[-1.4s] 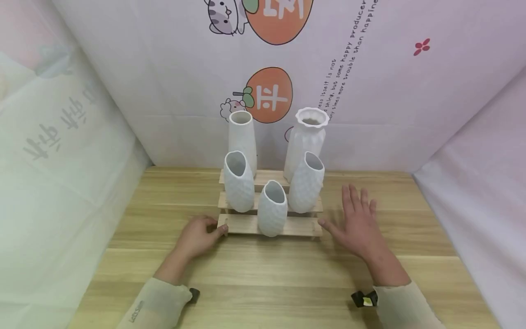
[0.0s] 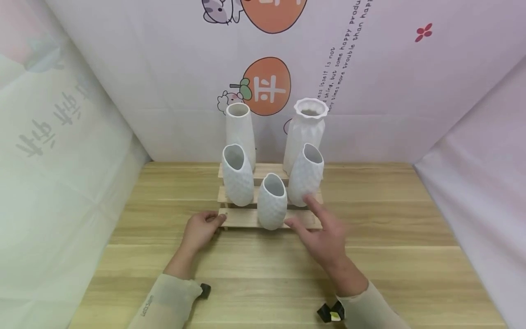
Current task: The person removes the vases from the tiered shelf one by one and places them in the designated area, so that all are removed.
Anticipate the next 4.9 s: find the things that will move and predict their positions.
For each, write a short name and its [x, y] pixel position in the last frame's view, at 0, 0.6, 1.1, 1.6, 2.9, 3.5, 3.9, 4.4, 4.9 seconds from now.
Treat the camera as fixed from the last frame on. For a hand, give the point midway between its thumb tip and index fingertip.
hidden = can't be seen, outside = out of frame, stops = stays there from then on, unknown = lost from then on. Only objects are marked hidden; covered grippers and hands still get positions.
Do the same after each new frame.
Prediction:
small white diamond-textured vase: [272, 202] [272, 203] [272, 203] [273, 206] [310, 215] [329, 210] [339, 204] [354, 190] [350, 180]
right hand: [301, 211] [282, 205] [279, 204] [279, 207] [316, 219] [336, 214] [346, 207] [360, 192] [357, 179]

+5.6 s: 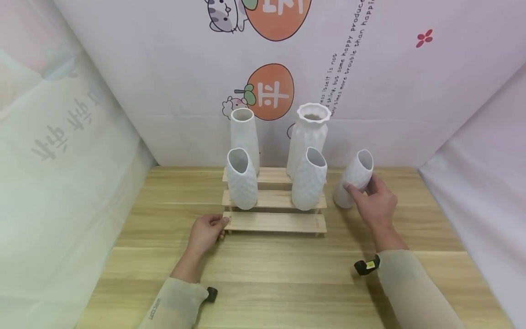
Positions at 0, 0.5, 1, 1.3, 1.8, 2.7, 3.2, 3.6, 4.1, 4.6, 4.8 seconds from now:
right hand: [360, 178] [363, 178] [363, 181] [363, 181] [364, 180] [370, 175] [372, 175] [366, 174] [357, 176] [347, 178] [343, 179]

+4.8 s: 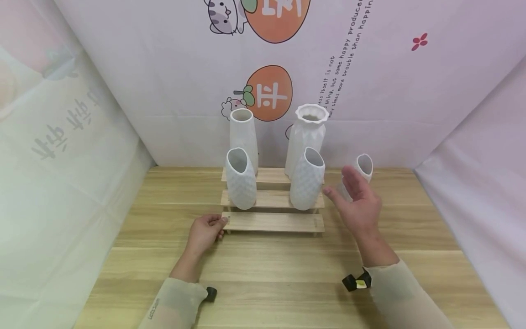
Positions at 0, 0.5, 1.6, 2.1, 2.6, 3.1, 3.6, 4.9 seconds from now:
white diamond-textured vase: [307, 179] [307, 179] [307, 180] [307, 179] [307, 180] [308, 180] [309, 181] [329, 184]
right hand: [340, 179] [327, 184] [314, 188] [313, 187] [313, 186] [313, 188] [315, 188] [335, 193]

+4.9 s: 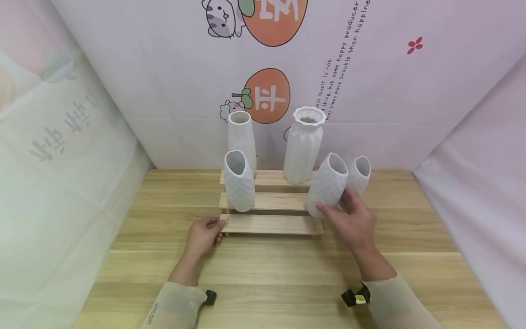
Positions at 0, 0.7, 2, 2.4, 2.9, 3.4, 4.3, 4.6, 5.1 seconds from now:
white diamond-textured vase: [327, 186] [344, 189] [359, 196] [362, 196] [366, 197] [373, 197] [379, 196] [381, 194] [381, 191]
right hand: [333, 195] [349, 199] [365, 204] [367, 204] [372, 205] [378, 206] [386, 202] [388, 200] [389, 196]

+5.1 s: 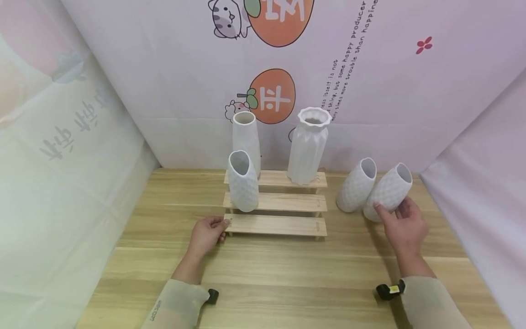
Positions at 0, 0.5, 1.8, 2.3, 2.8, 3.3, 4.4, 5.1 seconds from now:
right hand: [395, 198] [394, 198] [394, 197] [401, 196] [404, 195] [402, 196] [383, 198] [366, 198]

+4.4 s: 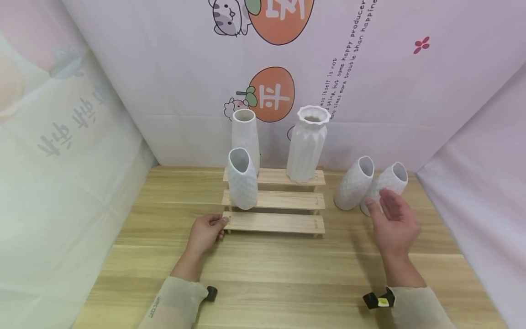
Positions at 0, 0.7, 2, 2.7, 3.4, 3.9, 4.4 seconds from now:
right hand: [381, 196] [364, 196] [329, 202] [311, 206] [291, 203] [278, 200] [268, 195]

